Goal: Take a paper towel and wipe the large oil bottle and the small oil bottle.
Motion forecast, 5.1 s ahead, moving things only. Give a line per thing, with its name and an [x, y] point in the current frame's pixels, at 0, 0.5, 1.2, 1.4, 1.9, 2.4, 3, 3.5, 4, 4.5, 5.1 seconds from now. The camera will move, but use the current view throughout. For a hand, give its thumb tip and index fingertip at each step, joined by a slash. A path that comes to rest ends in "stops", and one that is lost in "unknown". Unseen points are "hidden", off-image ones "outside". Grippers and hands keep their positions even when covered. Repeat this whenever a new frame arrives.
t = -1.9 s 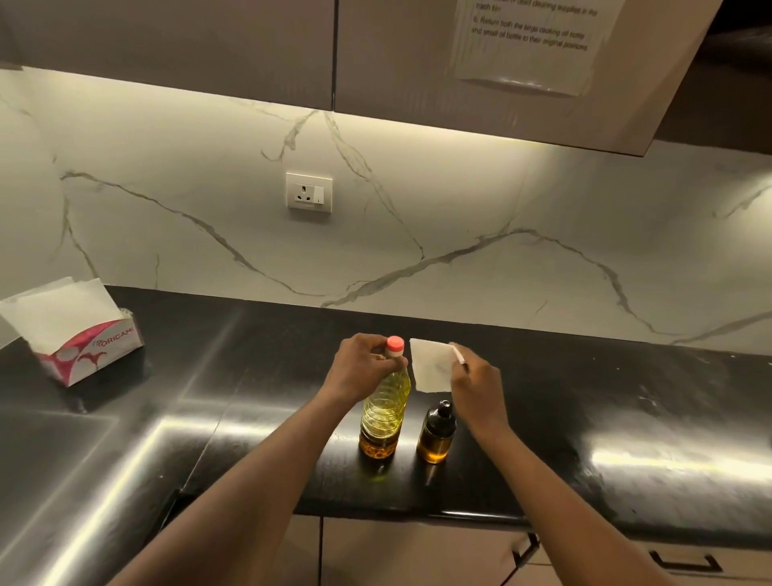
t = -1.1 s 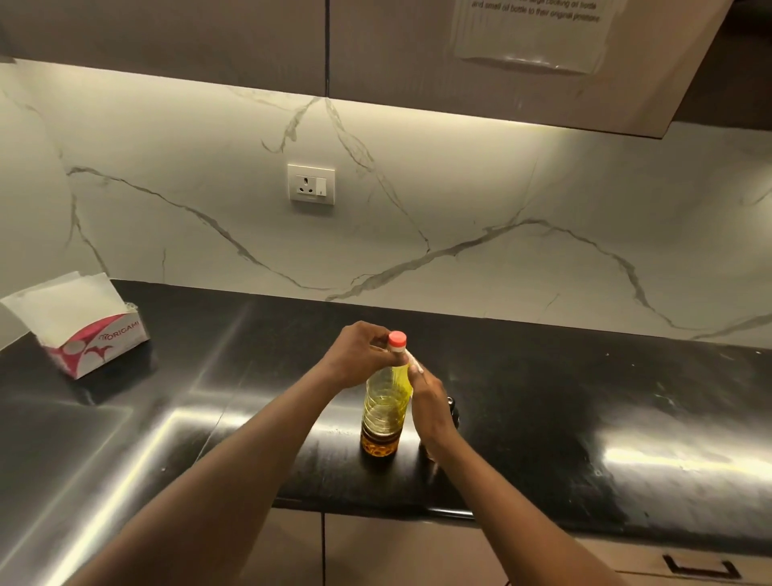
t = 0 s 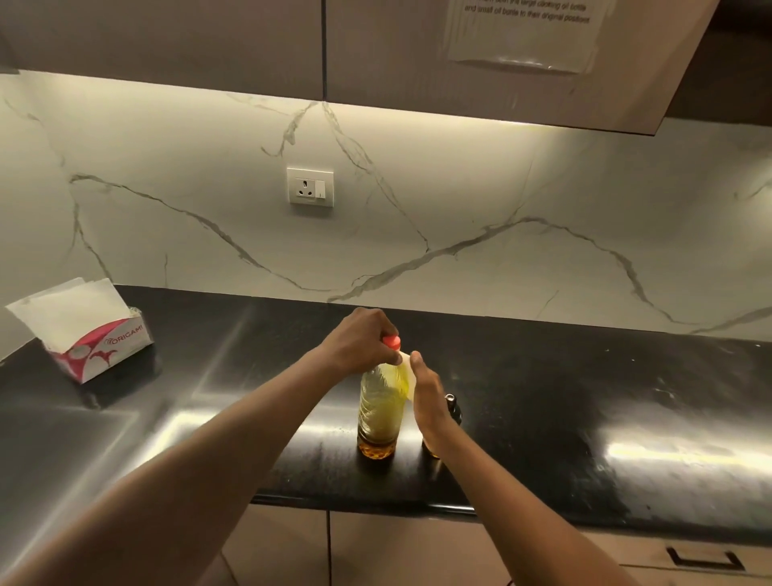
large clear oil bottle with red cap: [382, 404] [378, 401] [376, 399] [376, 398] [376, 396] [374, 400] [369, 395] [373, 397] [375, 393] [372, 387] [366, 384]
folded white paper towel: [407, 377] [407, 370] [402, 365] [397, 369] [404, 369] [401, 371] [395, 378] [394, 371] [398, 366] [398, 357] [387, 361]
left hand: [402, 356]/[397, 340] [391, 355]/[398, 331] [386, 349]/[397, 335] [385, 350]/[400, 339] [395, 348]/[389, 324] [383, 351]/[394, 335] [381, 342]/[394, 328] [381, 346]/[393, 330] [394, 355]/[385, 348] [375, 354]/[380, 336] [382, 341]/[376, 337]
right hand: [414, 348]/[383, 365] [420, 346]/[392, 359] [415, 344]/[385, 355] [406, 344]/[378, 349] [412, 335]/[384, 354] [416, 347]/[388, 358] [377, 379]/[395, 364] [412, 344]/[385, 357] [414, 339]/[383, 355] [413, 333]/[382, 356] [393, 342]/[367, 351]

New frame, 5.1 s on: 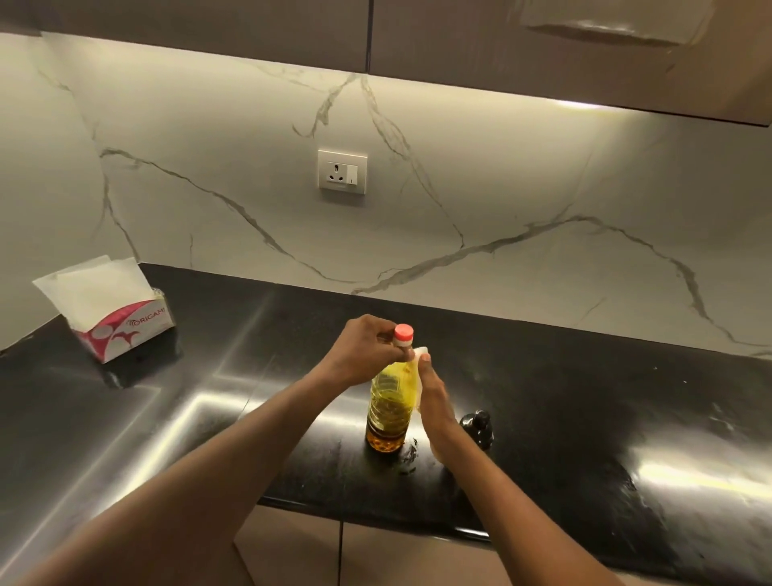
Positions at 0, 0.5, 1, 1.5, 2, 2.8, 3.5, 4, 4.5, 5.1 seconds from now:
folded white paper towel: [416, 371] [423, 373] [422, 375] [430, 368] [424, 398] [419, 395] [417, 385] [412, 398] [414, 414] [413, 389]
left hand: [413, 349]/[406, 343] [410, 352]/[412, 339] [414, 359]/[405, 340] [416, 356]/[416, 342] [415, 353]/[413, 343] [430, 355]/[417, 349] [421, 364]/[393, 340] [420, 370]/[394, 346] [418, 368]/[409, 360] [417, 358]/[397, 350]
right hand: [424, 351]/[395, 357] [436, 340]/[402, 359] [440, 337]/[405, 362] [449, 334]/[414, 357] [439, 378]/[412, 384] [434, 369]/[406, 366] [432, 362]/[402, 364] [423, 375]/[398, 373] [425, 385]/[396, 388] [426, 363]/[397, 367]

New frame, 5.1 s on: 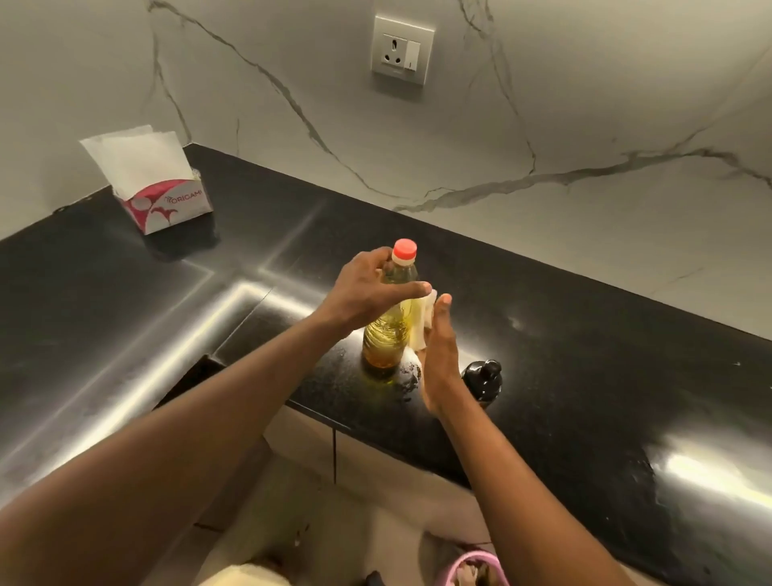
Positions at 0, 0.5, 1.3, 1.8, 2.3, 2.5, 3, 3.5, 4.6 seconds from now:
folded white paper towel: [421, 321] [426, 332] [420, 331] [414, 354] [415, 345] [424, 324] [416, 342] stops
left hand: [429, 288]/[411, 275] [426, 308]/[430, 270] [416, 314]/[419, 275] [443, 304]/[416, 273] [426, 288]/[418, 279] [422, 288]/[416, 286] [414, 290]/[415, 286] [425, 284]/[412, 262] [419, 282]/[421, 258]
right hand: [441, 297]/[410, 294] [443, 318]/[414, 309] [431, 317]/[407, 308] [443, 331]/[405, 332] [440, 319]/[403, 317] [445, 299]/[403, 297] [442, 310]/[403, 315] [448, 316]/[405, 322] [441, 307]/[410, 311]

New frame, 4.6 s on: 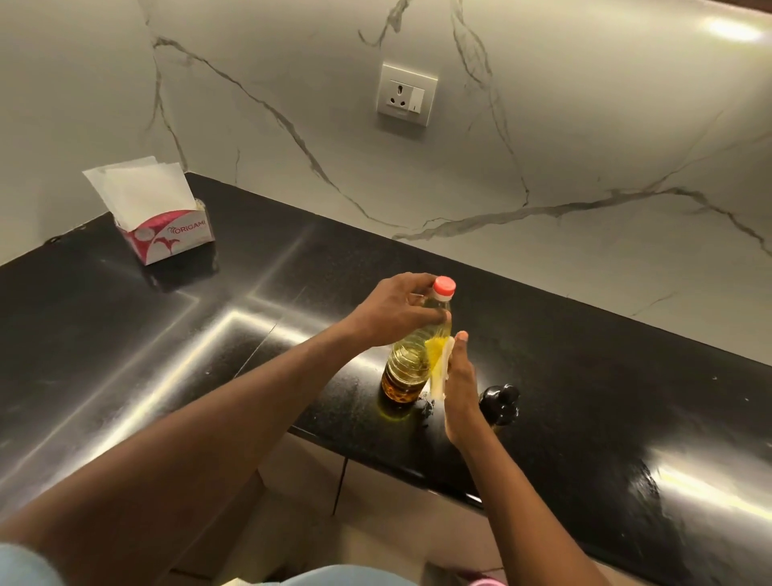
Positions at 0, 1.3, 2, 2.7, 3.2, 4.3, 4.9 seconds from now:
folded white paper towel: [440, 365] [433, 391] [441, 374] [437, 378] [439, 362] [432, 382] [432, 362]
left hand: [444, 313]/[444, 290] [455, 318]/[455, 303] [453, 322]/[451, 307] [448, 329]/[444, 300] [430, 329]/[439, 292] [439, 325]/[434, 292] [431, 328]/[433, 296]
right hand: [461, 336]/[428, 339] [451, 349]/[420, 349] [468, 330]/[425, 330] [464, 330]/[425, 331] [464, 321]/[421, 324] [458, 333]/[416, 337] [458, 325]/[421, 324]

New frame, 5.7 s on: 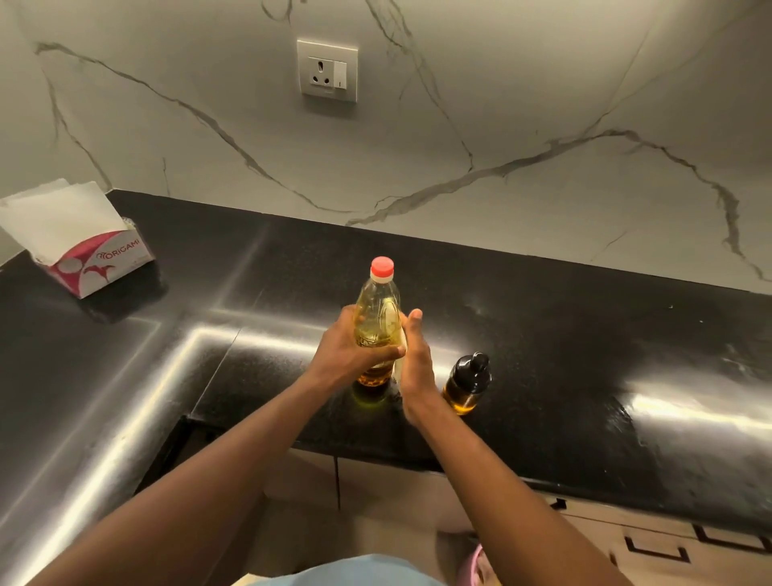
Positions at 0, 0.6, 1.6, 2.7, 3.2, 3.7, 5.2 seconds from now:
large clear oil bottle with red cap: [378, 325] [378, 318] [386, 301] [376, 277] [379, 279] [385, 283] [380, 274]
folded white paper towel: [402, 356] [402, 381] [417, 371] [413, 374] [420, 367] [414, 368] [410, 362]
left hand: [404, 354]/[373, 313] [404, 351]/[379, 313] [411, 331]/[384, 289] [406, 311]/[374, 271] [410, 311]/[376, 271] [415, 315]/[381, 273] [413, 297]/[375, 265]
right hand: [410, 312]/[376, 316] [419, 327]/[376, 339] [443, 321]/[395, 323] [472, 345]/[406, 351] [473, 338]/[408, 343] [457, 330]/[401, 339] [463, 316]/[400, 323]

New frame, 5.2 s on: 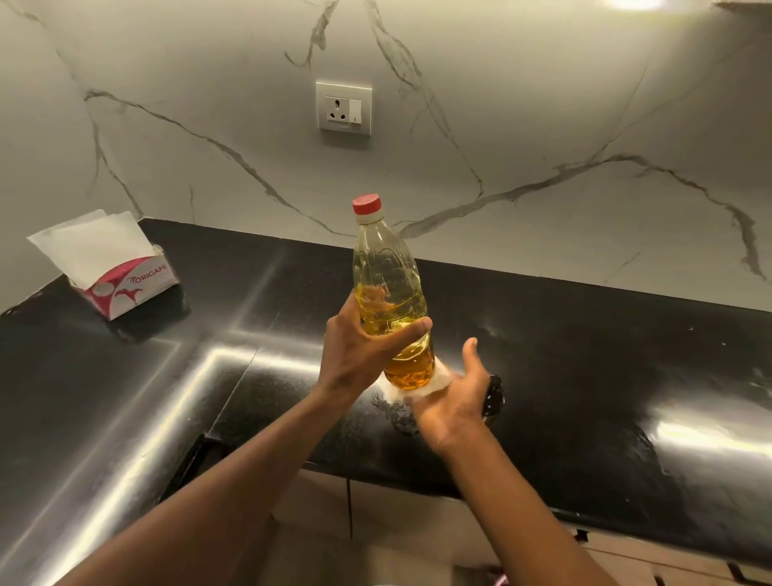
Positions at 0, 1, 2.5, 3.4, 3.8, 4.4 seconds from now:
large clear oil bottle with red cap: [392, 297] [398, 299] [391, 313] [399, 289] stops
folded white paper towel: [422, 383] [409, 397] [430, 379] [431, 362] [435, 375] [424, 381]
left hand: [424, 320]/[387, 289] [426, 324]/[388, 291] [422, 333]/[385, 305] [431, 315]/[391, 281] [422, 313]/[379, 282] [423, 317]/[382, 281]
right hand: [474, 337]/[412, 344] [465, 345]/[406, 350] [449, 327]/[400, 342] [477, 338]/[417, 353] [482, 350]/[423, 355] [464, 353]/[406, 359]

